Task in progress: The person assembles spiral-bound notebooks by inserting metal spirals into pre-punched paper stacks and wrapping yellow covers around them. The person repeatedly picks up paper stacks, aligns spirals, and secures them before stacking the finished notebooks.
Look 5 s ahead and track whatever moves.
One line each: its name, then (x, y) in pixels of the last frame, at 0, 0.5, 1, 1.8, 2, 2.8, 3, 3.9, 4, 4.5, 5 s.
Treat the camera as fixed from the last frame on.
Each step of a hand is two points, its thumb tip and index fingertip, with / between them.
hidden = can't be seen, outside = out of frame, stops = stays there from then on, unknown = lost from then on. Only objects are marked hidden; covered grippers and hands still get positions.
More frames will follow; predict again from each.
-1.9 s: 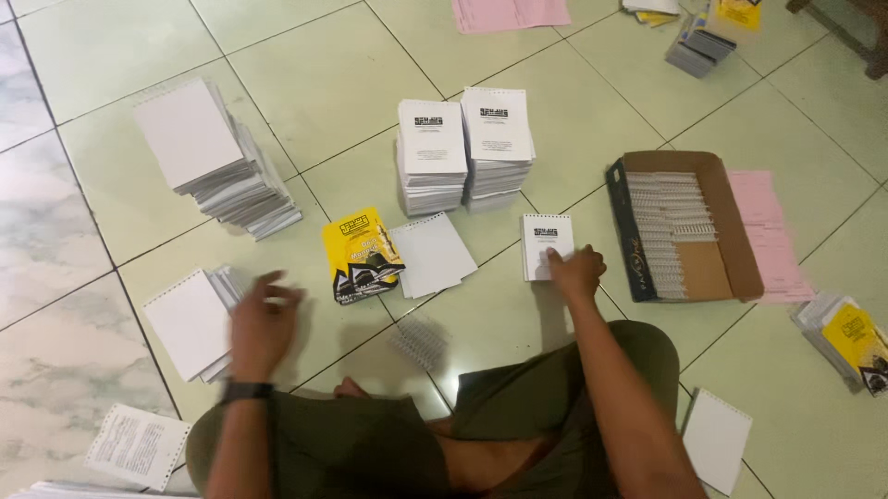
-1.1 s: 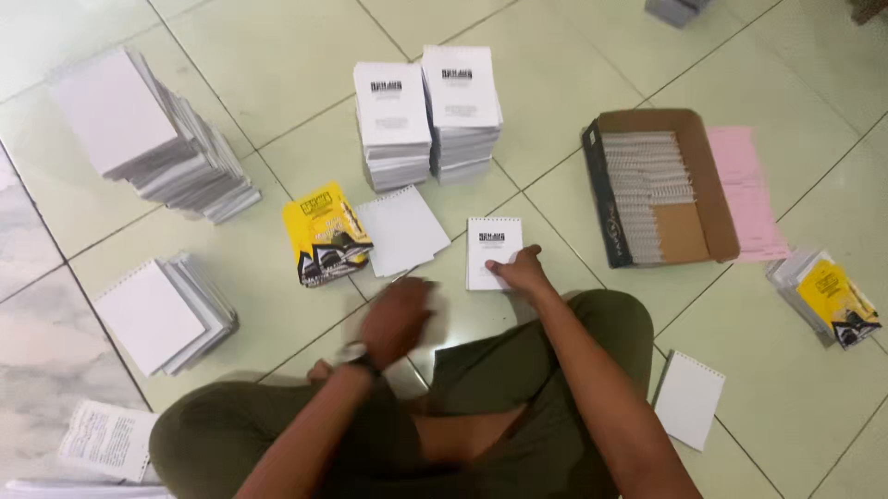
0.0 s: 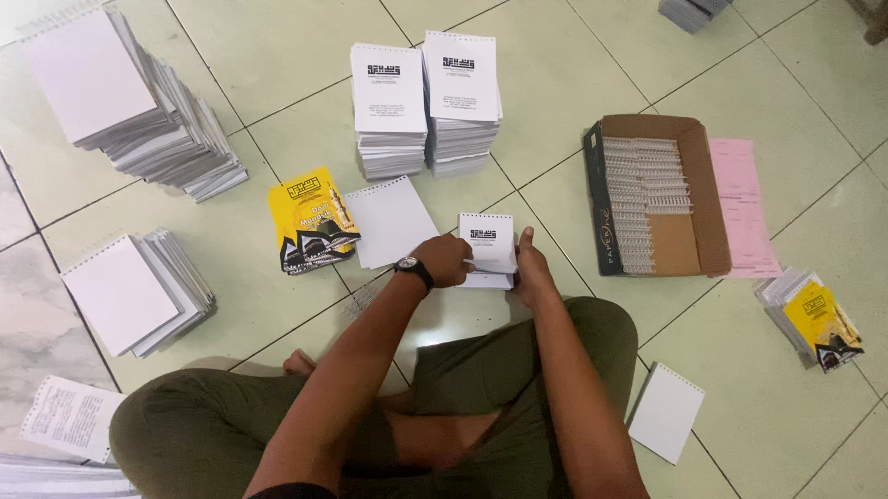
punched paper stack with printed title page: (487, 244) (488, 242) (488, 241) (487, 242) (487, 242) (487, 241) (487, 241) (489, 239) (501, 233) (511, 218) (475, 258)
left hand: (472, 266)/(468, 260) (470, 263)/(464, 263) (473, 262)/(465, 264) (472, 261)/(465, 260) (471, 261)/(463, 261) (470, 261)/(463, 260) (472, 261)/(464, 260) (467, 302)/(480, 280) (475, 287)/(484, 274) (484, 219)/(487, 205) (451, 267)/(455, 251)
right hand: (527, 221)/(504, 244) (522, 273)/(522, 268) (511, 278)/(515, 278) (505, 275)/(518, 266) (498, 285)/(519, 260) (495, 280)/(511, 264) (492, 268)/(513, 256) (504, 255)/(505, 247) (516, 251)/(516, 245) (518, 242)/(533, 223) (487, 274)/(500, 244)

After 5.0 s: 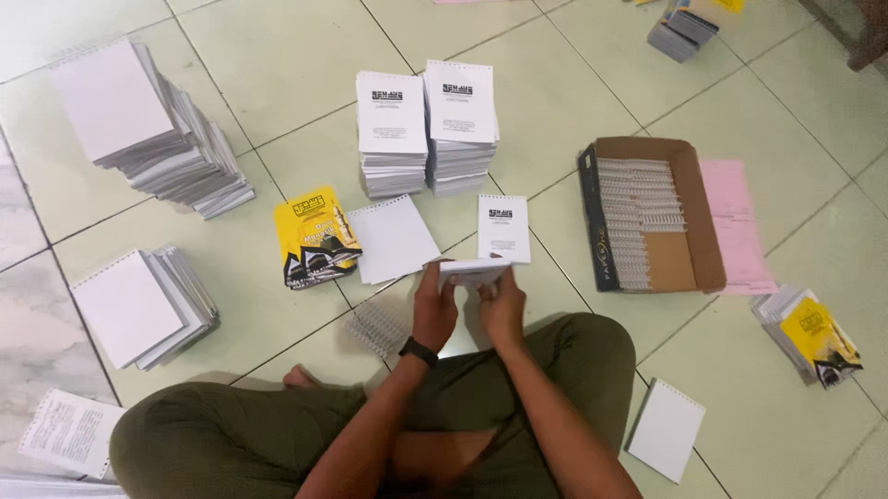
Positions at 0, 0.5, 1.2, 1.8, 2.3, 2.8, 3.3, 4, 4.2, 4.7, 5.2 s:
punched paper stack with printed title page: (472, 270) (451, 266) (232, 252) (259, 254) (285, 254) (288, 250) (369, 274) (452, 270) (449, 270) (458, 266) (318, 255)
yellow printed cover: hidden hidden (317, 236) (303, 224) (292, 250) (292, 245) (360, 233) hidden hidden hidden hidden
blank white punched cover sheet: (394, 238) (394, 238) (394, 238) (394, 238) (386, 233) (409, 218) (373, 273) hidden hidden hidden hidden
left hand: (448, 278)/(452, 263) (443, 279)/(429, 260) (216, 242)/(193, 232) (260, 242)/(242, 228) (284, 248)/(277, 232) (286, 248)/(276, 237) (371, 270)/(338, 246) (433, 281)/(433, 273) (435, 286)/(435, 270) (440, 274)/(428, 260) (312, 256)/(291, 240)
right hand: (483, 286)/(496, 257) (463, 290)/(466, 284) (330, 245)/(359, 229) (325, 239)/(331, 246) (393, 254)/(426, 237) (424, 245)/(427, 258) (382, 298)/(396, 258) (460, 287)/(502, 248) (466, 288)/(479, 245) (474, 285)/(474, 277) (393, 312)/(398, 300)

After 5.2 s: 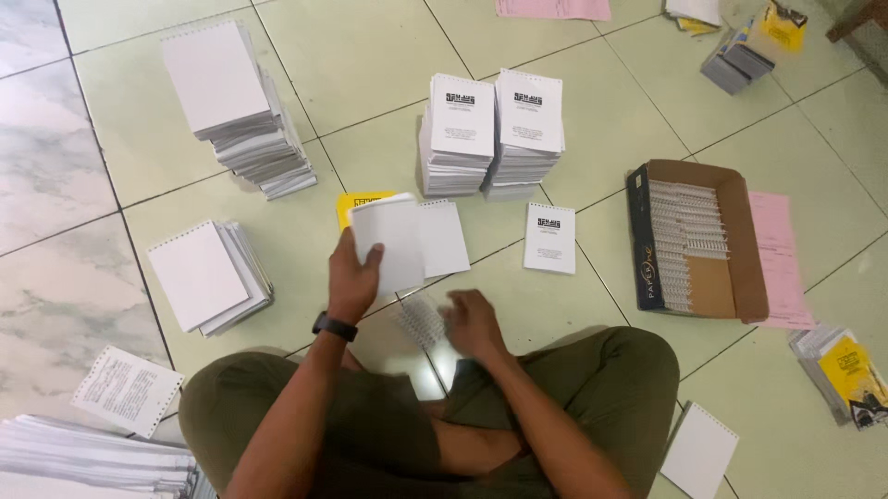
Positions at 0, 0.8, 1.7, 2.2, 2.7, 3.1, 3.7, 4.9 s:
punched paper stack with printed title page: (387, 244) (441, 307) (440, 325) (443, 339) (439, 339) (436, 337) (433, 340) (444, 354)
white metal binding spiral: hidden (507, 303) (469, 278) (481, 303) (476, 295) (474, 295) (476, 295) (477, 303)
left hand: (382, 244)/(362, 227) (435, 301)/(439, 284) (443, 313)/(456, 289) (445, 325)/(461, 295) (443, 323)/(460, 295) (440, 323)/(458, 298) (441, 319)/(459, 289) (446, 341)/(462, 297)
right hand: (445, 309)/(450, 297) (527, 285)/(515, 275) (466, 285)/(462, 268) (474, 299)/(474, 300) (474, 302)/(481, 307) (478, 315)/(486, 316) (480, 310)/(488, 314) (465, 307)/(467, 301)

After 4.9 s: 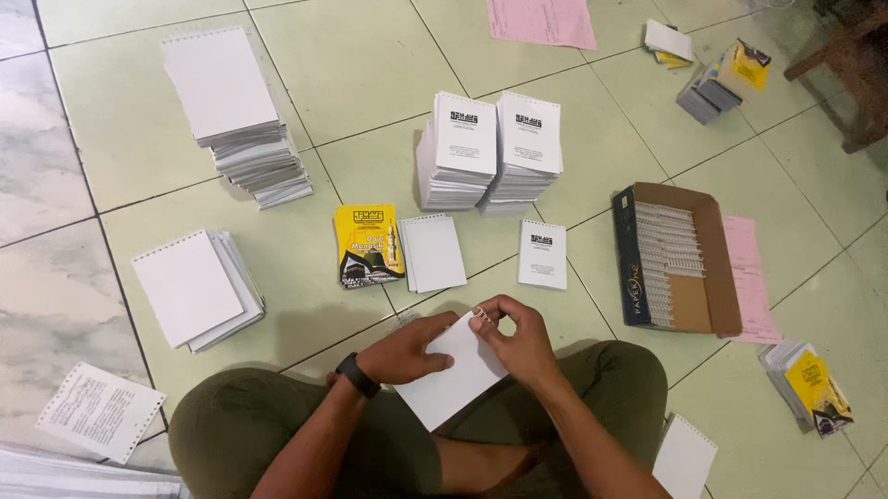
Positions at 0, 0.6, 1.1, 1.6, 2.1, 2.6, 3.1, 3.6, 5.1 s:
punched paper stack with printed title page: (450, 370) (451, 373) (454, 371) (452, 366) (450, 367) (446, 360) (446, 361) (463, 362) (486, 340)
white metal binding spiral: (484, 319) (491, 320) (493, 321) (490, 320) (490, 324) (483, 316) (484, 317) (497, 339) (489, 369)
left hand: (452, 357)/(467, 313) (453, 359)/(469, 326) (458, 356)/(471, 327) (459, 352)/(469, 314) (453, 350)/(463, 328) (449, 346)/(458, 324) (450, 346)/(461, 319) (453, 357)/(454, 339) (457, 340)/(467, 337)
right hand: (473, 323)/(474, 317) (476, 319)/(482, 320) (480, 322)/(488, 326) (475, 330)/(490, 325) (487, 336)/(501, 337) (498, 335)/(510, 342) (494, 340)/(513, 344) (504, 358)/(522, 357) (505, 361)/(505, 345)

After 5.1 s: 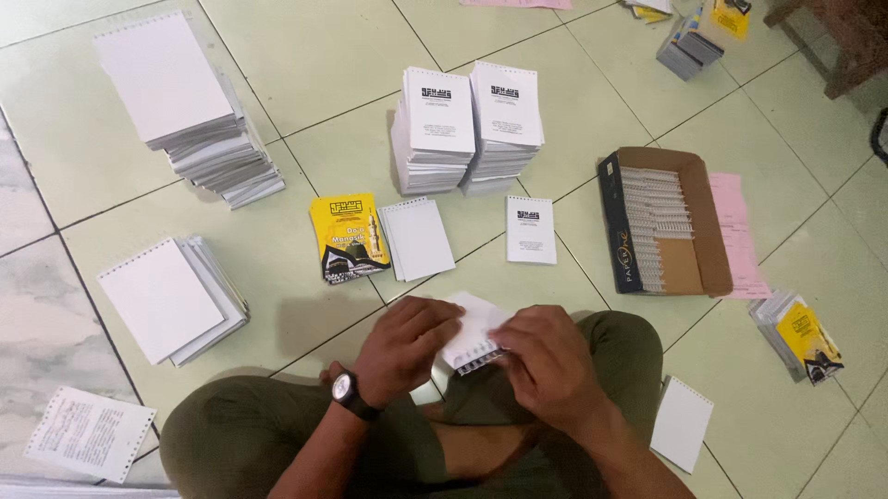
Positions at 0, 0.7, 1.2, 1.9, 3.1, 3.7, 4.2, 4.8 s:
punched paper stack with printed title page: (473, 333) (481, 331) (469, 323) (451, 320) (153, 295) stops
white metal binding spiral: (479, 360) (491, 329) (476, 320) (470, 298) hidden hidden hidden hidden
left hand: (443, 333)/(454, 329) (432, 324)/(460, 322) (443, 328)/(456, 318) (429, 320)/(442, 304) (147, 312)/(85, 295) (279, 266)/(228, 239) (288, 266)/(259, 230) (497, 254)/(484, 233)
right hand: (494, 352)/(493, 335) (496, 334)/(512, 329) (470, 329)/(474, 313) (477, 308)/(484, 301) (461, 327)/(458, 312) (527, 248)/(554, 245) (510, 247)/(535, 239) (529, 263)/(526, 243)

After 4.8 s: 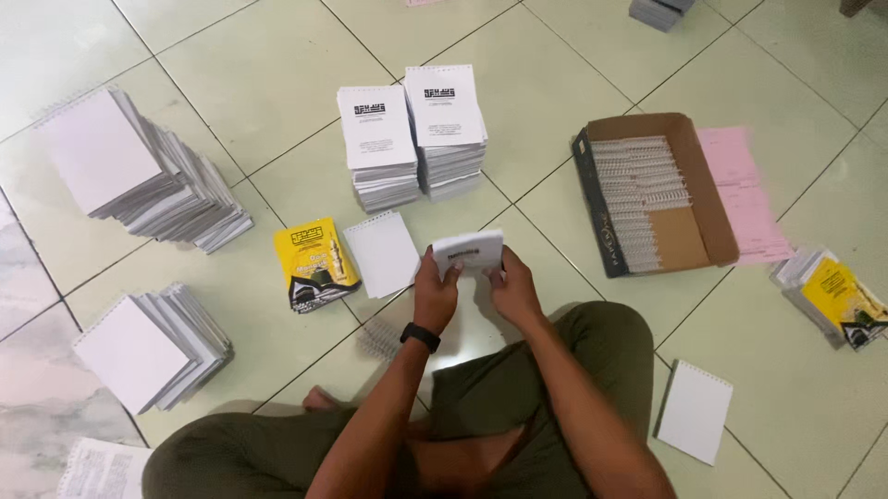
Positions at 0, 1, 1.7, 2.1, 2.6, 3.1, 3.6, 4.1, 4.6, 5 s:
punched paper stack with printed title page: (468, 254) (473, 252) (328, 263) (196, 291) (179, 300) (170, 297) (180, 292) (205, 314) (190, 312) (189, 316)
yellow printed cover: (315, 263) (315, 263) (315, 263) (307, 264) (305, 256) (314, 251) (316, 242) (294, 273) (263, 281) (264, 284)
left hand: (458, 262)/(444, 243) (461, 264)/(449, 244) (327, 270)/(315, 245) (215, 287)/(191, 272) (207, 287)/(179, 277) (202, 286)/(184, 272) (212, 284)/(185, 286) (238, 278)/(258, 263) (238, 277)/(239, 273) (239, 280)/(238, 277)
right hand: (491, 267)/(487, 246) (492, 269)/(490, 277) (381, 290)/(383, 283) (302, 290)/(338, 260) (319, 266)/(337, 254) (329, 262)/(342, 261) (325, 247)/(333, 253) (309, 265)/(327, 278) (386, 274)/(409, 263) (394, 259)/(412, 244)

